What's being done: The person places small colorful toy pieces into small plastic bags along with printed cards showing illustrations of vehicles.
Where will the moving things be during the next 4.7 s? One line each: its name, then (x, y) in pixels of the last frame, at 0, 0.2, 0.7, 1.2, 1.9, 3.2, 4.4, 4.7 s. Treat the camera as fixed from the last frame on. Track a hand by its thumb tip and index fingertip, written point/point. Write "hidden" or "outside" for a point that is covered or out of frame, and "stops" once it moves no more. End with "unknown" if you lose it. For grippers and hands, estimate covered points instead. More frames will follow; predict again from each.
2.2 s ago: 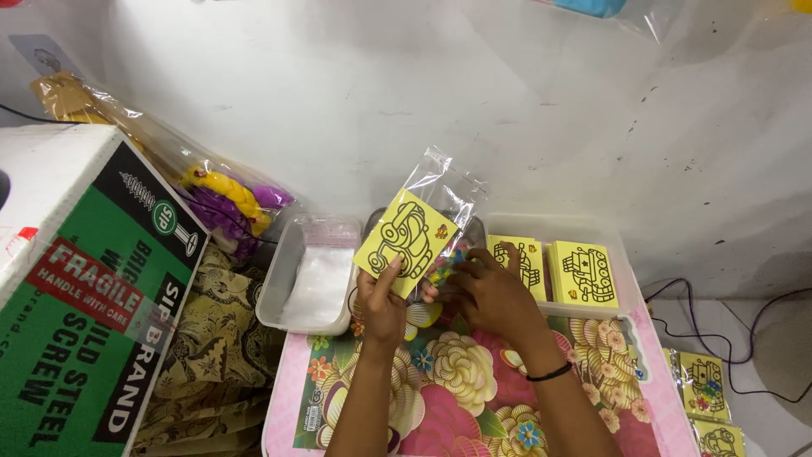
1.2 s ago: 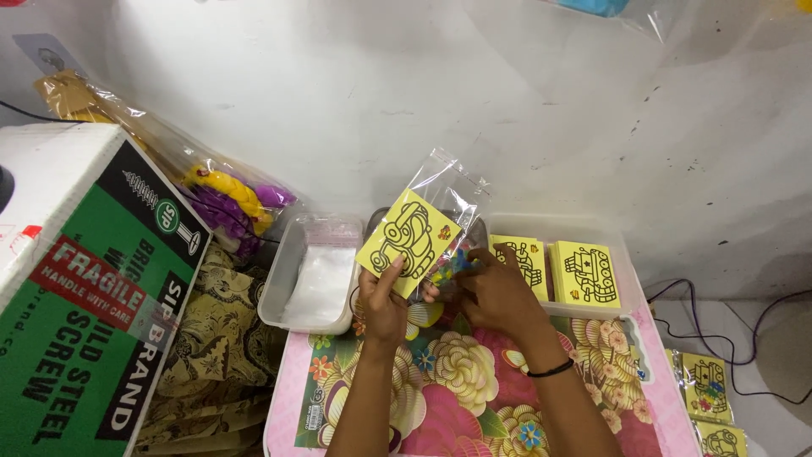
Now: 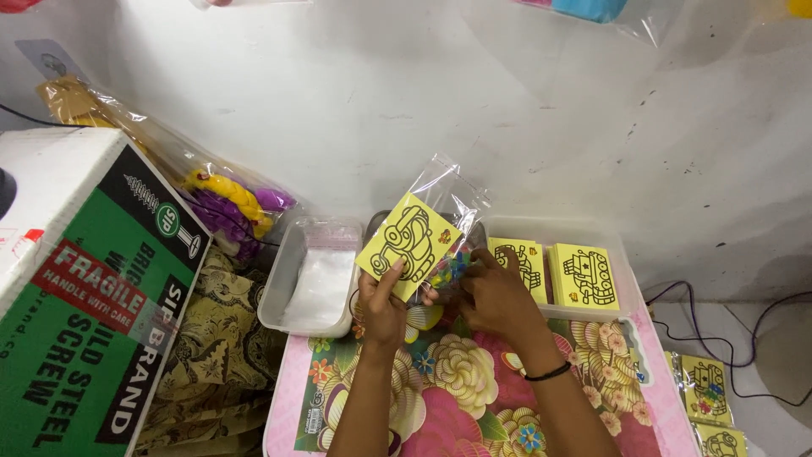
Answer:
yellow car card in a clear plastic bag: (409, 245) (408, 245) (412, 246) (413, 248) (458, 279) (477, 307) (481, 313) (475, 308)
small packet of colorful pieces: hidden hidden hidden hidden (553, 255) (488, 298) (474, 300) (470, 296)
left hand: (398, 264)/(399, 253) (400, 262)/(402, 251) (403, 265)/(407, 262) (405, 266)/(412, 263) (447, 298)/(448, 298) (460, 316)/(466, 315) (468, 307)/(464, 321) (456, 296)/(458, 310)
right hand: (459, 298)/(464, 296) (456, 295)/(459, 289) (464, 302)/(462, 287) (489, 268)/(491, 258) (565, 247)/(568, 241) (509, 285)/(504, 273) (503, 305)/(501, 306) (506, 301)/(496, 295)

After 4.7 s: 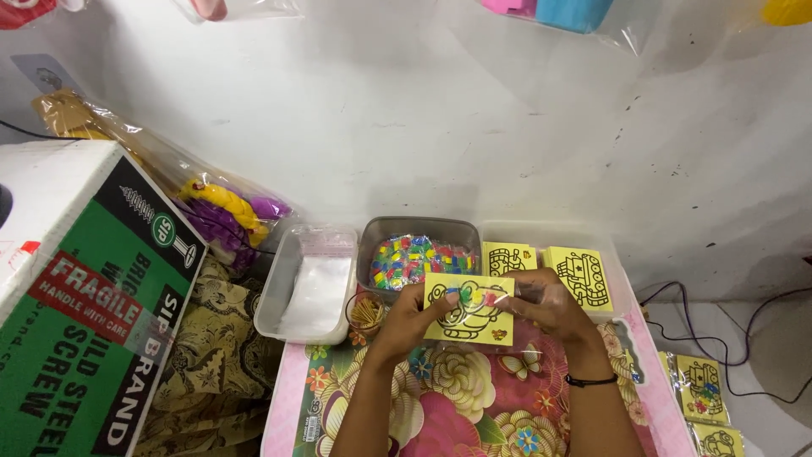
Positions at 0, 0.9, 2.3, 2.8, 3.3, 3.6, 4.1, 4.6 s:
yellow car card in a clear plastic bag: (469, 308) (475, 312) (386, 259) (389, 259) (388, 259) (390, 260) (390, 256) (405, 271)
small packet of colorful pieces: (464, 297) (457, 295) (360, 255) (363, 256) (363, 257) (364, 256) (363, 253) (380, 262)
left hand: (450, 297)/(453, 311) (454, 300)/(460, 313) (355, 265)/(364, 260) (359, 265)/(367, 263) (359, 264)/(368, 264) (362, 264)/(371, 264) (360, 262)/(367, 259) (372, 268)/(383, 277)
right hand: (499, 301)/(490, 295) (490, 297)/(500, 300) (402, 340)/(390, 326) (404, 335)/(386, 322) (395, 331)/(389, 325) (396, 332)/(391, 326) (399, 326)/(395, 319) (521, 250)/(519, 249)

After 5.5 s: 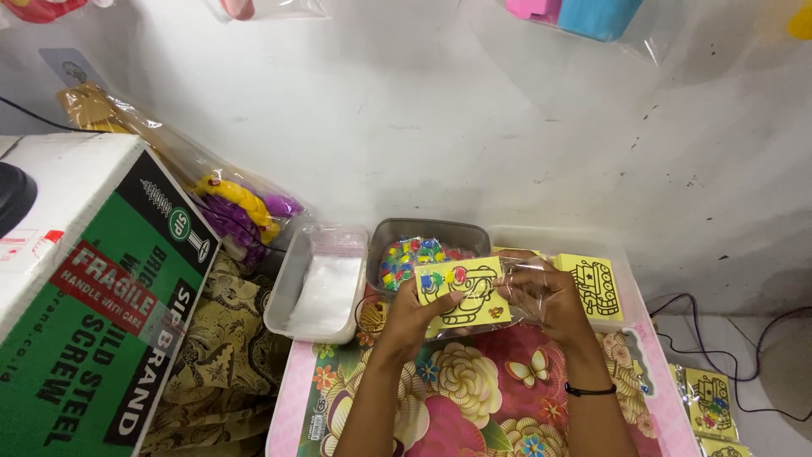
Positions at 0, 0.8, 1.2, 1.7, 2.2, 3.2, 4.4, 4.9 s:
yellow car card in a clear plastic bag: (463, 294) (456, 287) (455, 285) (464, 293) (454, 274) (477, 314) (474, 305) (479, 299)
small packet of colorful pieces: (443, 279) (436, 275) (435, 274) (443, 279) (431, 270) (462, 331) (457, 317) (461, 308)
left hand: (463, 295)/(456, 282) (462, 288)/(443, 275) (457, 287)/(439, 275) (463, 294)/(451, 282) (457, 279)/(449, 275) (443, 280)/(435, 263) (444, 277)/(450, 265) (440, 272)/(448, 271)
right hand: (498, 293)/(496, 284) (564, 262)/(510, 277) (553, 261)/(497, 274) (529, 278)/(491, 266) (494, 282)/(533, 228) (509, 283)/(532, 230) (510, 284)/(507, 264) (509, 277)/(504, 274)

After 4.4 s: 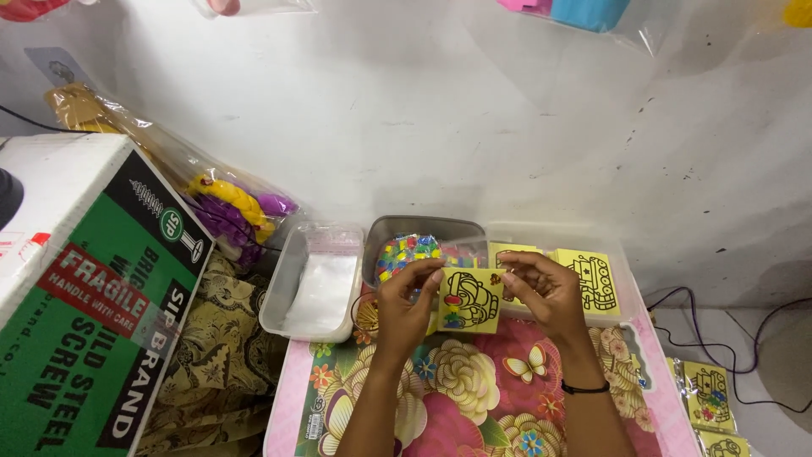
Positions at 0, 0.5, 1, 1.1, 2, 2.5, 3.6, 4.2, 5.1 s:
yellow car card in a clear plastic bag: (469, 301) (474, 294) (471, 307) (467, 307) (470, 314) (471, 307) (480, 325) (478, 332) (490, 306)
left hand: (439, 273)/(445, 260) (435, 268)/(443, 267) (444, 274)/(442, 263) (440, 272)/(438, 263) (453, 297)/(473, 295) (439, 277)/(453, 293) (456, 292)/(465, 286) (461, 294)/(470, 294) (465, 298)/(481, 291)
right hand: (506, 278)/(503, 259) (506, 272)/(500, 269) (501, 274)/(495, 273) (503, 278)/(496, 278) (485, 296)/(476, 284) (513, 269)/(502, 260) (487, 291)/(481, 283) (480, 297)/(477, 301) (513, 281)/(508, 290)

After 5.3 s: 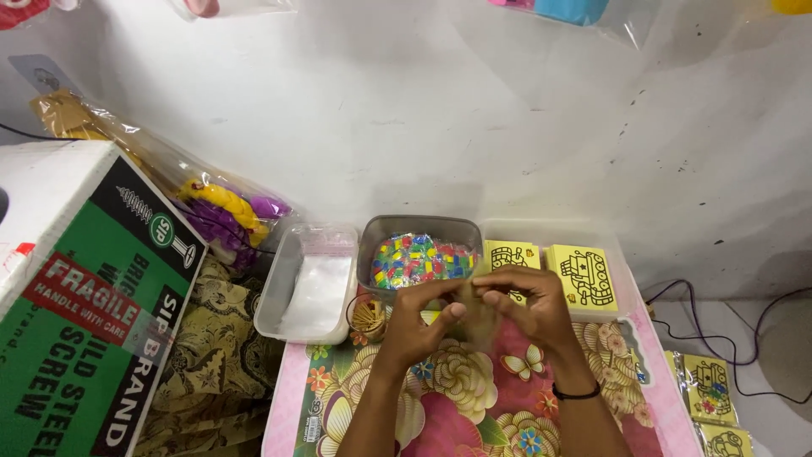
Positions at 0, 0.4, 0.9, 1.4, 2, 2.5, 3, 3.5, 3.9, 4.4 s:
yellow car card in a clear plastic bag: (477, 311) (462, 311) (470, 315) (471, 312) (467, 307) (471, 288) (465, 286) (466, 285) (476, 292) (478, 293)
small packet of colorful pieces: hidden (442, 326) (453, 330) (456, 328) (449, 324) (456, 307) (449, 305) (451, 303) (461, 310) (463, 313)
left hand: (462, 304)/(469, 288) (440, 281)/(454, 287) (448, 280)/(454, 284) (442, 272)/(452, 285) (436, 270)/(445, 272) (444, 274)/(433, 251) (436, 272)/(428, 251) (438, 273)/(430, 251) (448, 279)/(437, 252) (445, 276)/(441, 259)
right hand: (486, 293)/(478, 284) (498, 269)/(500, 257) (498, 274)/(491, 279) (503, 272)/(500, 272) (490, 283)/(491, 241) (502, 265)/(513, 233) (502, 277)/(509, 231) (485, 287)/(499, 220) (501, 273)/(512, 222) (501, 270)/(510, 231)

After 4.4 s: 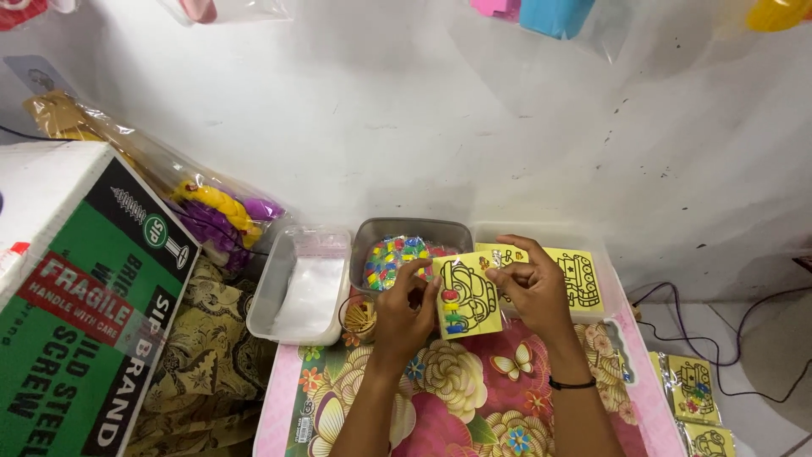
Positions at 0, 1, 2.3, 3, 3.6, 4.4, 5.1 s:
yellow car card in a clear plastic bag: (468, 294) (517, 337) outside outside outside hidden hidden
small packet of colorful pieces: (453, 314) (498, 359) hidden hidden hidden hidden hidden
left hand: (436, 278)/(432, 261) (486, 307)/(481, 317) (510, 352)/(511, 352) (504, 351)/(505, 354) (509, 354)/(510, 354) (486, 352)/(479, 372) (311, 289)/(301, 283)
right hand: (491, 272)/(499, 234) (549, 312)/(547, 317) outside outside outside (482, 358)/(480, 347) (504, 332)/(494, 336)

